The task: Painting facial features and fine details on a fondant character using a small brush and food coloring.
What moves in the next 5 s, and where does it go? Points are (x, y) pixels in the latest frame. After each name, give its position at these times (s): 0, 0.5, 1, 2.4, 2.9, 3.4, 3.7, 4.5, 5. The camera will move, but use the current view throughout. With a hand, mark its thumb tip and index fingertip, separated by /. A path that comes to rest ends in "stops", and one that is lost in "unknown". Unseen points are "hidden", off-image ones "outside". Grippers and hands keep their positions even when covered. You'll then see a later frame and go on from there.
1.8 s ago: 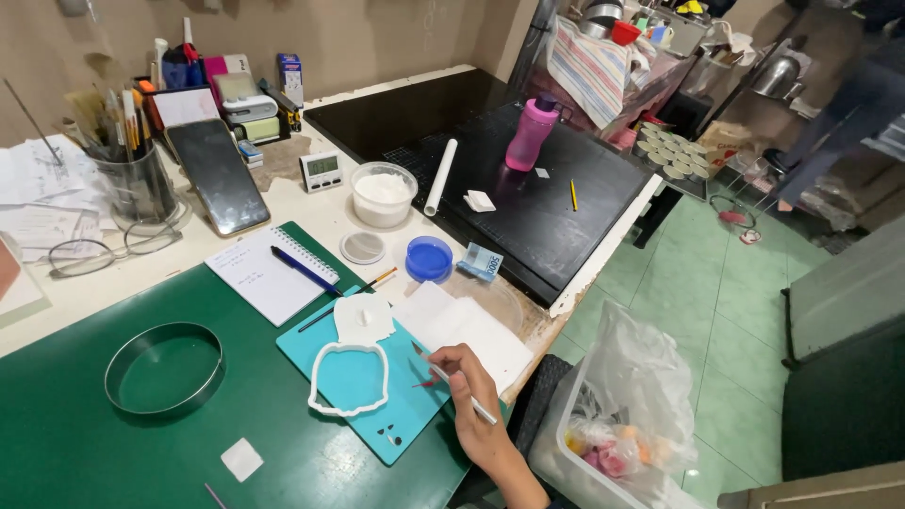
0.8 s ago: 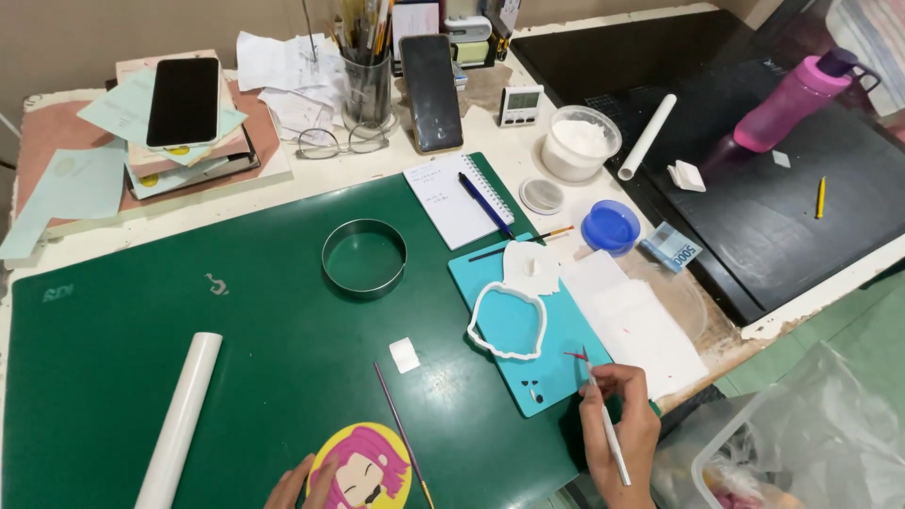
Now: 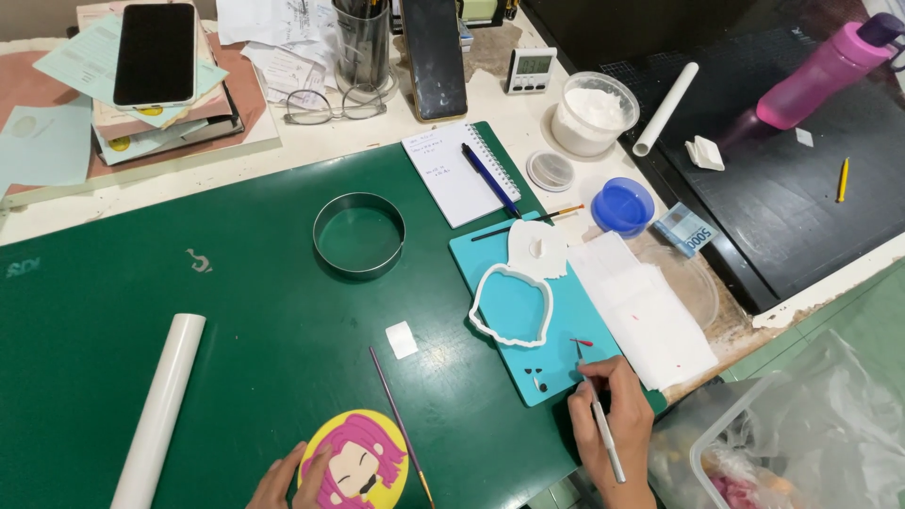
silver craft knife: (600, 417) (624, 425) (606, 374) (601, 435) (603, 418) (605, 435) (620, 411) (551, 431) (384, 496)
left hand: (365, 503)/(324, 445) (382, 498)/(320, 441) (381, 500)/(315, 445) (385, 502)/(312, 448) (384, 501)/(312, 447) (386, 502)/(313, 447) (386, 502)/(315, 446) (395, 507)/(322, 450) outside/(315, 455)
right hand: (586, 389)/(585, 378) (598, 391)/(591, 388) (576, 356)/(589, 365) (582, 427)/(588, 429) (572, 415)/(588, 415) (585, 421)/(589, 427) (587, 387)/(593, 406) (505, 410)/(528, 421) (360, 481)/(365, 504)

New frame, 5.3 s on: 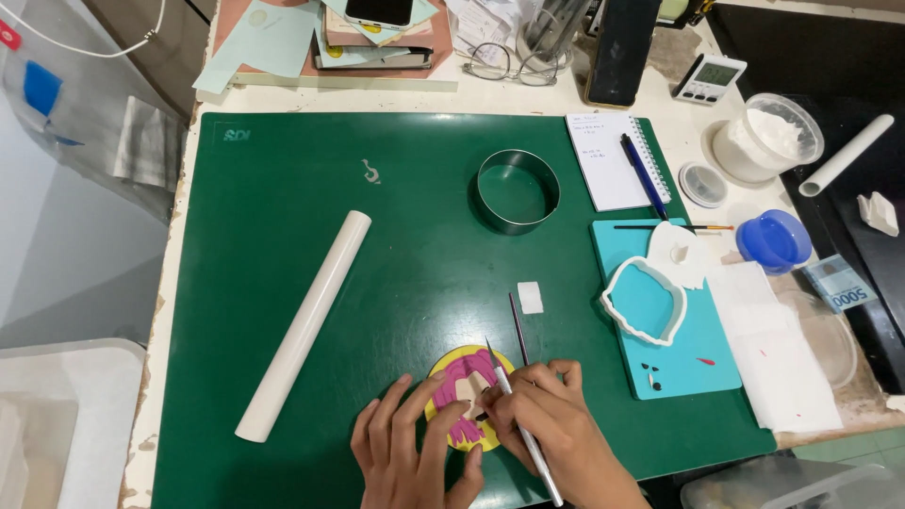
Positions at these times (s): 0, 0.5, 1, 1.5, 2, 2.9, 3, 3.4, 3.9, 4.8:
silver craft knife: (525, 427) (574, 425) (586, 405) (572, 409) (571, 412) (572, 416) (571, 416) (585, 414) stops
right hand: (491, 408)/(511, 430) (569, 418)/(541, 379) (539, 401)/(525, 391) (524, 406)/(511, 397) (525, 408)/(513, 398) (523, 414)/(510, 401) (523, 414)/(510, 401) (535, 408)/(520, 403) stops

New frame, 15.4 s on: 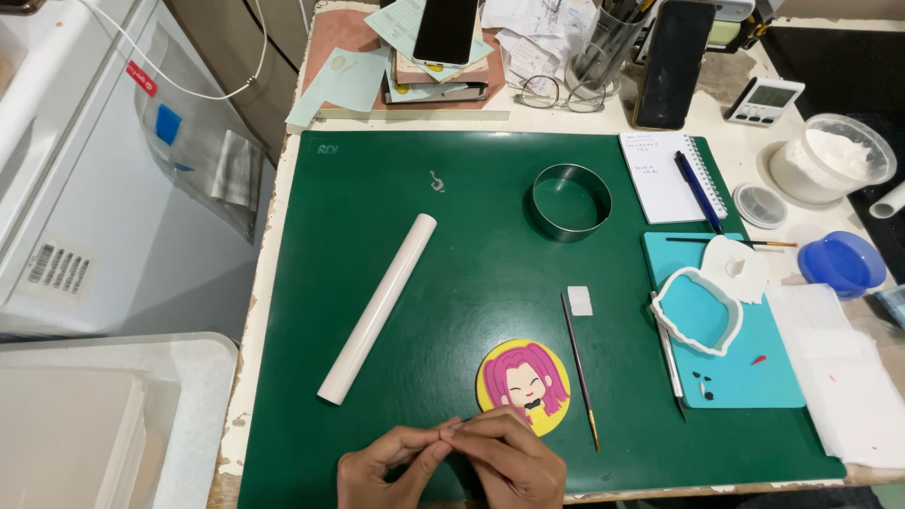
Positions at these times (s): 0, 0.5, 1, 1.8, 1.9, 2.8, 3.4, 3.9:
small pale fondant piece: (445, 436) (445, 438) (442, 434) (442, 438) (442, 437) (431, 441) (433, 446) (477, 429)
left hand: (451, 446)/(455, 433) (448, 446)/(452, 431) (448, 442)/(455, 432) (443, 441)/(452, 433) (447, 442)/(454, 432) (433, 445)/(441, 446) (434, 446)/(442, 450) (481, 433)/(477, 430)
right hand: (452, 439)/(444, 433) (456, 435)/(445, 425) (450, 439)/(446, 430) (451, 436)/(448, 428) (446, 441)/(446, 430) (448, 439)/(444, 430) (524, 425)/(530, 407) (540, 405)/(543, 382)

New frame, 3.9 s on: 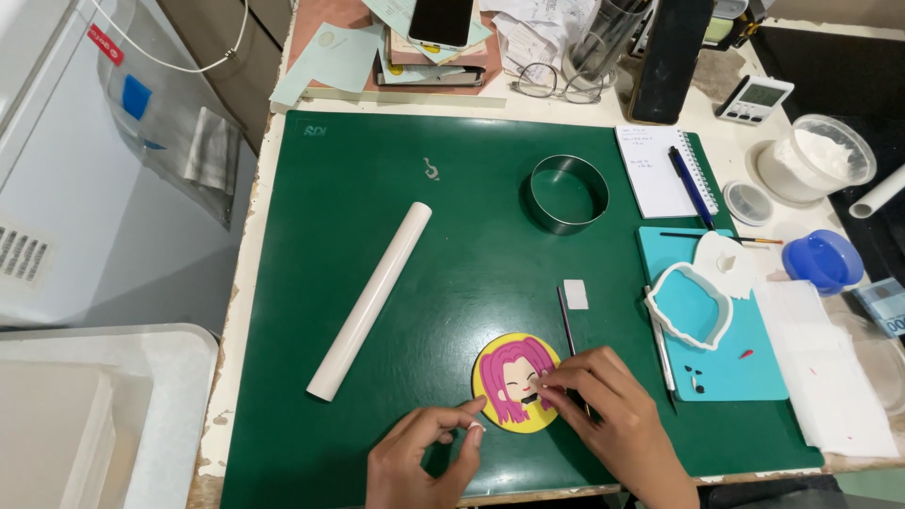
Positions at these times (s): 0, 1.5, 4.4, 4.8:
small pale fondant piece: (475, 426) (475, 406) (472, 428) (488, 399)
left hand: (480, 429)/(475, 426) (478, 410)/(482, 404) (475, 424)/(473, 425) (493, 395)/(488, 402)
right hand: (539, 400)/(542, 377) (511, 405)/(503, 388) (575, 446)/(567, 431) (549, 420)/(551, 390)

